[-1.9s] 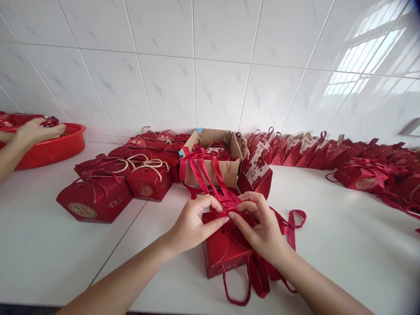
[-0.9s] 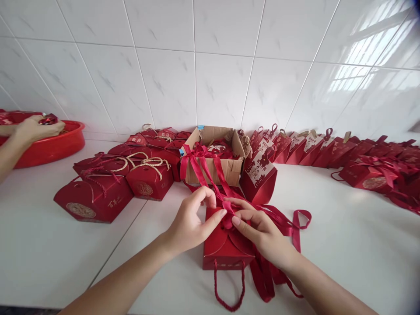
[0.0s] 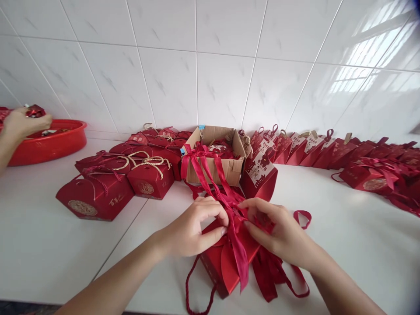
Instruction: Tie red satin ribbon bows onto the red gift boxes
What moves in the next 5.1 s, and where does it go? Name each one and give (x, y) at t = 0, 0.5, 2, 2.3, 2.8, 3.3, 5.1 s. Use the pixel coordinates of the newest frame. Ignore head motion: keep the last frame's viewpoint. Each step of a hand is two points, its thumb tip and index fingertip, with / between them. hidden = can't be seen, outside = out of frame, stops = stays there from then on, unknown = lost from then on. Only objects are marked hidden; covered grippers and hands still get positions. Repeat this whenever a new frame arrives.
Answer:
red satin ribbon bow: (235, 229) (235, 231) (243, 240) (241, 239) (239, 237) (238, 233) hidden
left hand: (222, 227)/(225, 231) (223, 229)/(231, 234) (230, 232)/(217, 232) (226, 225)/(215, 232) (237, 234)/(209, 235) (236, 230)/(209, 229) (206, 187)/(204, 191)
right hand: (249, 226)/(240, 213) (235, 222)/(231, 204) (248, 242)/(230, 263) (251, 237)/(232, 261) (253, 226)/(265, 226) (250, 219)/(255, 220) unknown

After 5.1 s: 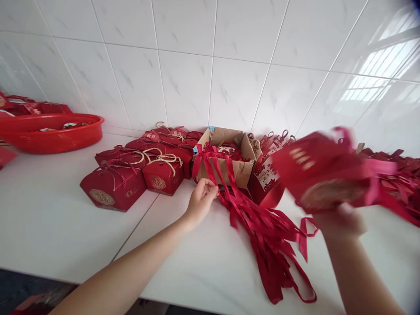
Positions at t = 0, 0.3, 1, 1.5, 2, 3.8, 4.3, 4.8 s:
small red gift box with gold rope handle: (163, 174) (163, 174) (165, 177) (179, 188) (180, 196) (201, 209) stops
tapered red favor box with cream patterned flap: (266, 178) (266, 178) (261, 173) (265, 184) (275, 179) hidden (353, 168) (353, 168)
tapered red favor box with cartoon couple: hidden hidden hidden hidden hidden (259, 147) (259, 148) (272, 156)
left hand: (217, 186)/(214, 190) (217, 193)/(213, 190) (180, 170)/(163, 160) (195, 180)/(185, 171) (193, 186)/(186, 179) (221, 200)/(216, 181) stops

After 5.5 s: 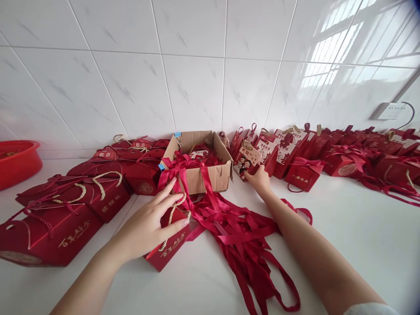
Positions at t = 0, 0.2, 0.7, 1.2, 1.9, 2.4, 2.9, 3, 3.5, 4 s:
tapered red favor box with cartoon couple: (248, 161) (261, 160) (285, 159) (294, 158) stops
small tapered red favor box with ribbon loop: hidden hidden (226, 142) (226, 142) (226, 142) (230, 143) (223, 143) (226, 142) (230, 146) (241, 154)
right hand: (249, 170)/(255, 170) (262, 170)/(268, 170) (288, 167)/(295, 166) (277, 166)/(279, 164) (238, 158)/(240, 156) (231, 156)/(234, 155) (225, 159)/(229, 153) (225, 159)/(228, 152) (224, 158)/(228, 151) (239, 168)/(244, 159)

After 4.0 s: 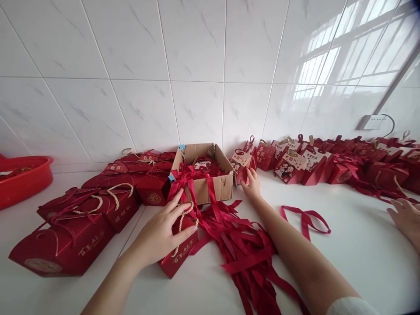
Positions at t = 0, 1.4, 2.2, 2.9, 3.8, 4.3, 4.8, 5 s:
small tapered red favor box with ribbon loop: (242, 164) (266, 168) stops
open cardboard box: (203, 174) (203, 174) (226, 176) (225, 166) (219, 163) stops
bunch of red satin ribbons: (244, 247) (244, 247) (244, 247) (244, 247) (224, 192) stops
single red satin ribbon: (306, 219) (306, 219) (306, 219) (306, 219) (306, 219) (306, 219) (314, 220) (275, 210)
left hand: (195, 225)/(192, 206) (196, 225)/(193, 206) (196, 226)/(192, 206) (196, 226)/(194, 213) (197, 226)/(194, 213) (197, 227)/(194, 216) (198, 226)/(195, 211) (198, 227)/(196, 211)
right hand: (240, 177)/(245, 169) (232, 180)/(231, 170) (221, 201)/(205, 187) (200, 190)/(197, 168) (201, 198)/(203, 186) (222, 196)/(220, 192) (314, 229)/(309, 213) (264, 240)/(262, 213)

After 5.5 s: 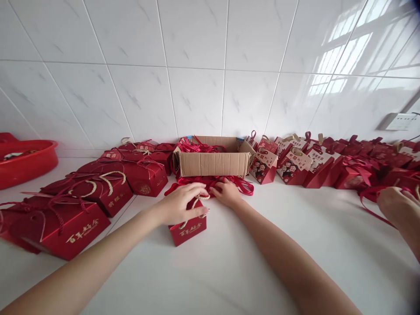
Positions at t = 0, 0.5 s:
small red gift box with gold rope handle: (188, 222) (204, 195)
single red satin ribbon: (240, 186) (245, 195)
left hand: (207, 207)/(209, 194) (190, 178)/(196, 183)
right hand: (211, 186)/(215, 186) (221, 180)/(223, 179)

